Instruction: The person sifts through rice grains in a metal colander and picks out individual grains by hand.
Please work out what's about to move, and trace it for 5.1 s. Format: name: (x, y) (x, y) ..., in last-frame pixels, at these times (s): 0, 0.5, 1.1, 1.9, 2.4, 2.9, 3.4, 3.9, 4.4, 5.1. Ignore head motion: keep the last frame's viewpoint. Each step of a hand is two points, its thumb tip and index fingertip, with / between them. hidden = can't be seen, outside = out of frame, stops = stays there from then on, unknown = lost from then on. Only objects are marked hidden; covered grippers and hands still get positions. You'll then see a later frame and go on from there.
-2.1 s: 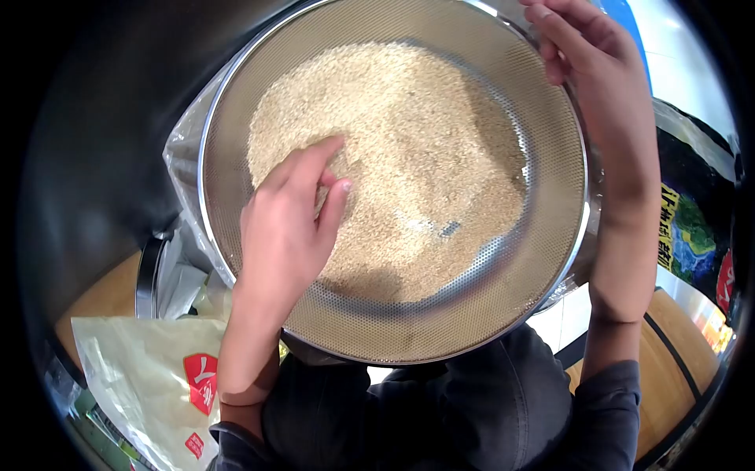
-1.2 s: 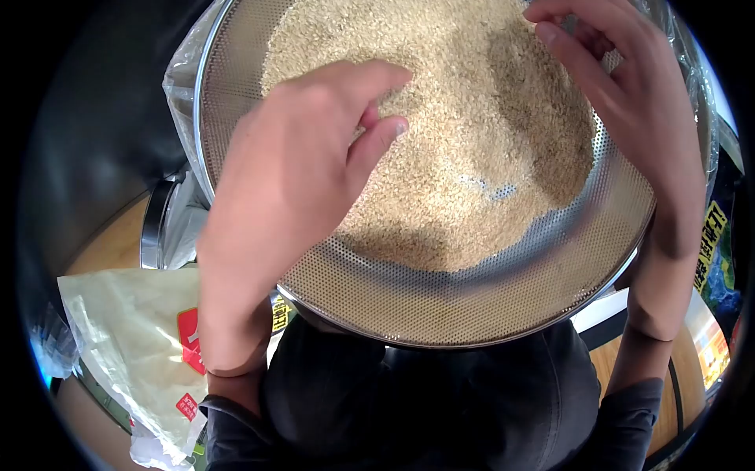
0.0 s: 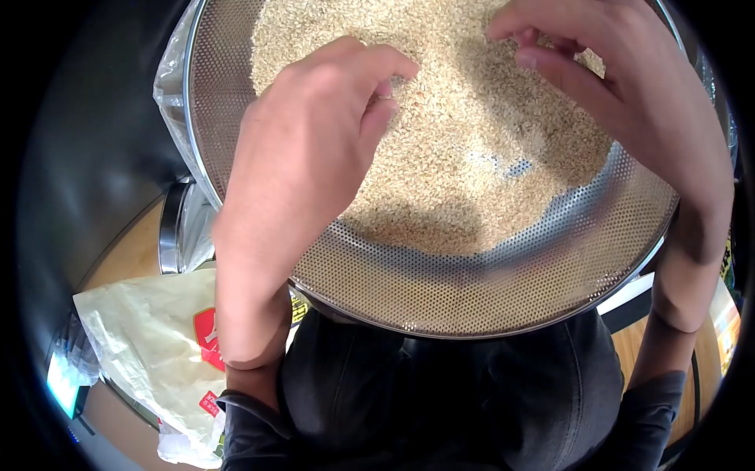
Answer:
left hand: (387, 97)/(404, 68) (403, 96)/(410, 82) (405, 84)/(420, 69) (418, 59)/(417, 63) (375, 91)/(376, 83) (413, 111)/(402, 73) (419, 104)/(407, 107) (423, 119)/(423, 86) (454, 134)/(451, 123) (214, 82)/(214, 41)
right hand: (536, 68)/(503, 24) (536, 76)/(510, 39) (531, 73)/(515, 45) (590, 37)/(593, 26) (608, 18)/(598, 2) (505, 120)/(490, 101) (479, 114)/(489, 100) (511, 100)/(518, 100) (507, 151)/(483, 113) unknown

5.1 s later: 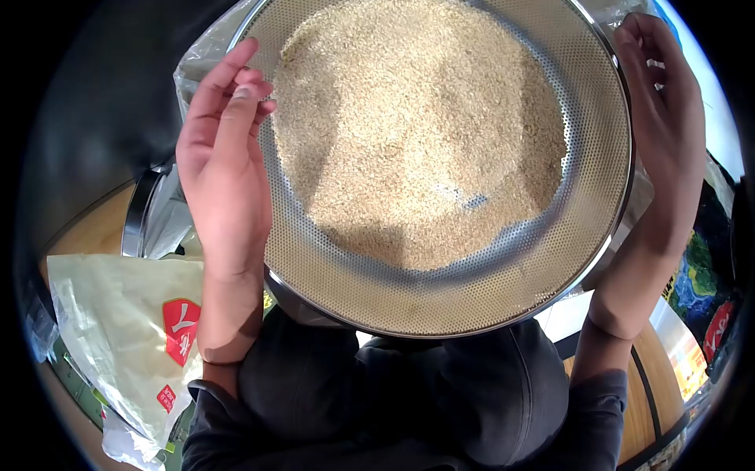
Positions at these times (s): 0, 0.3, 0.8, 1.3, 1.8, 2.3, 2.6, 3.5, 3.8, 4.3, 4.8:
pile of rice grains: (419, 130) (419, 130) (419, 130) (413, 126) (416, 127) (419, 123) (418, 127) (374, 163) stops
left hand: (246, 86)/(251, 46) (255, 88)/(255, 48) (361, 152)/(386, 167) (420, 195)/(419, 196) (380, 104)/(409, 94) (465, 269)/(457, 262) (422, 204)/(420, 196) (391, 163)/(393, 155) (392, 158)/(396, 151) (452, 197)/(456, 180) (401, 130)/(420, 116)

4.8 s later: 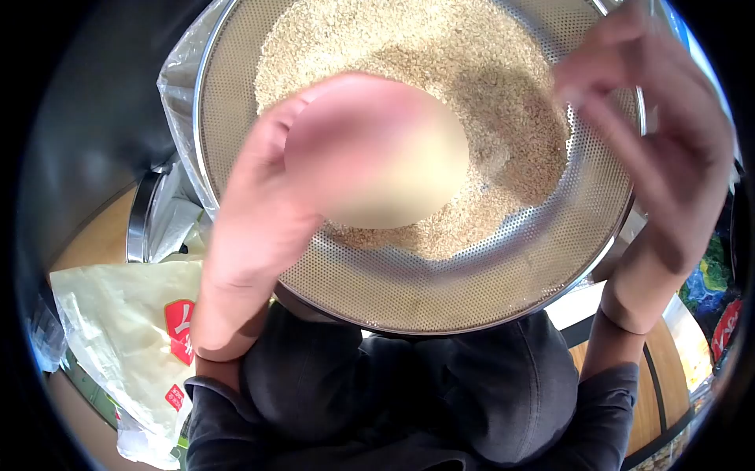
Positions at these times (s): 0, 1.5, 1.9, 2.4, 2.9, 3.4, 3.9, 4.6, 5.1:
left hand: (389, 130)/(411, 113) (202, 191)/(195, 153) (199, 194)/(198, 160) (195, 198)/(198, 162) (199, 196)/(202, 163) (202, 197)/(204, 160) (202, 198)/(203, 166) (203, 202)/(208, 178) (194, 214)/(200, 197)
right hand: (581, 104)/(570, 75) (440, 198)/(432, 196) (444, 199)/(430, 199) (432, 205)/(434, 200) (437, 197)/(447, 192) (435, 198)/(443, 196) (450, 157)/(446, 146) (574, 53)/(559, 45) (625, 32)/(628, 20)

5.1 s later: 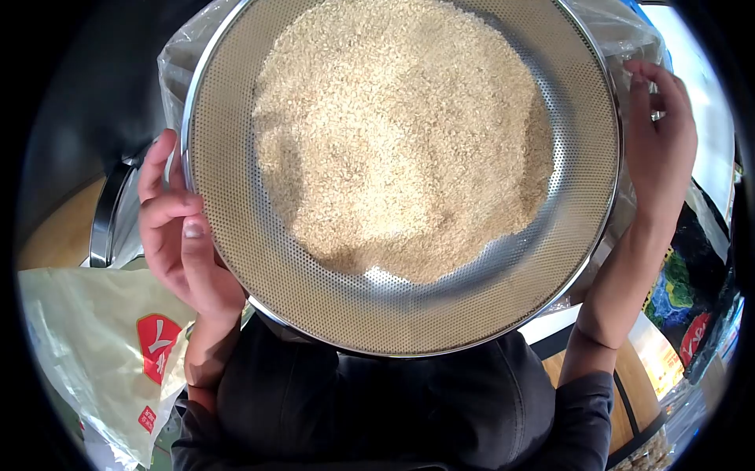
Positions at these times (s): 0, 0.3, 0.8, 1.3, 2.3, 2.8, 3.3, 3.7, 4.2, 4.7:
left hand: (187, 216)/(195, 195) (179, 222)/(188, 201) (175, 226)/(189, 194) (173, 233)/(192, 183) (171, 237)/(194, 188) (176, 236)/(191, 194) (170, 232)/(185, 208) (169, 230)/(183, 208) (173, 225)/(188, 208) (182, 228)/(202, 212)
right hand: (628, 80)/(631, 69) (467, 131)/(461, 123) (452, 129)/(447, 118) (450, 134)/(446, 126) (455, 132)/(451, 126) (482, 128)/(477, 117) (648, 144)/(641, 133) (652, 132)/(643, 123) (561, 55)/(537, 40) (429, 51)/(403, 45)

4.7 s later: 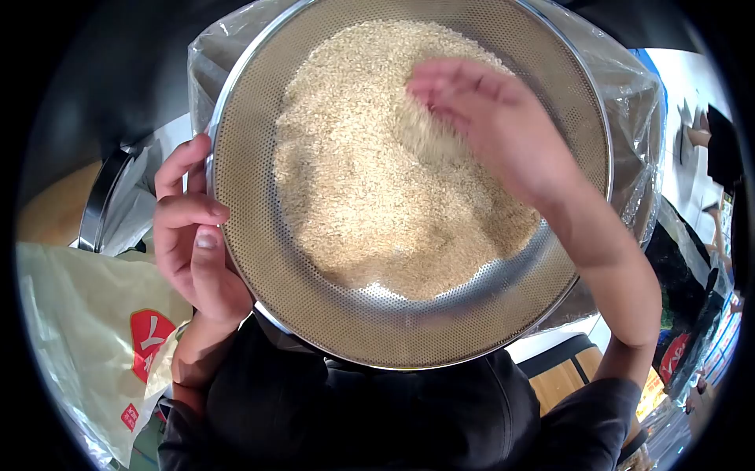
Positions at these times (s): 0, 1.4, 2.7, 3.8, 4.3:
left hand: (198, 224)/(218, 212) (195, 224)/(211, 209) (197, 223)/(214, 212) (193, 223)/(211, 196) (197, 218)/(210, 205)
right hand: (443, 82)/(419, 73) (524, 204)/(503, 189) (592, 133)/(590, 126) (575, 141)/(575, 136) (555, 140)/(553, 137)

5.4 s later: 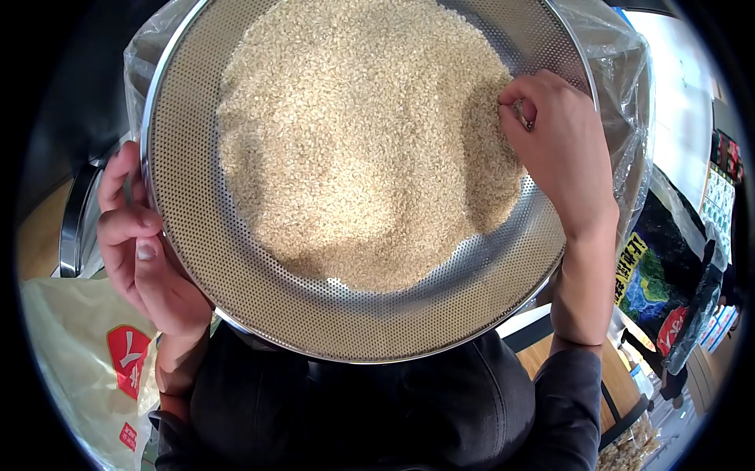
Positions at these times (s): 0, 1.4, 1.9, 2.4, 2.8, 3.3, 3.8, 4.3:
right hand: (515, 108)/(518, 101) (510, 109)/(514, 105) (524, 116)/(531, 112) (528, 106)/(526, 93) (480, 193)/(466, 172) (511, 44)/(476, 22) (419, 263)/(409, 270) outside

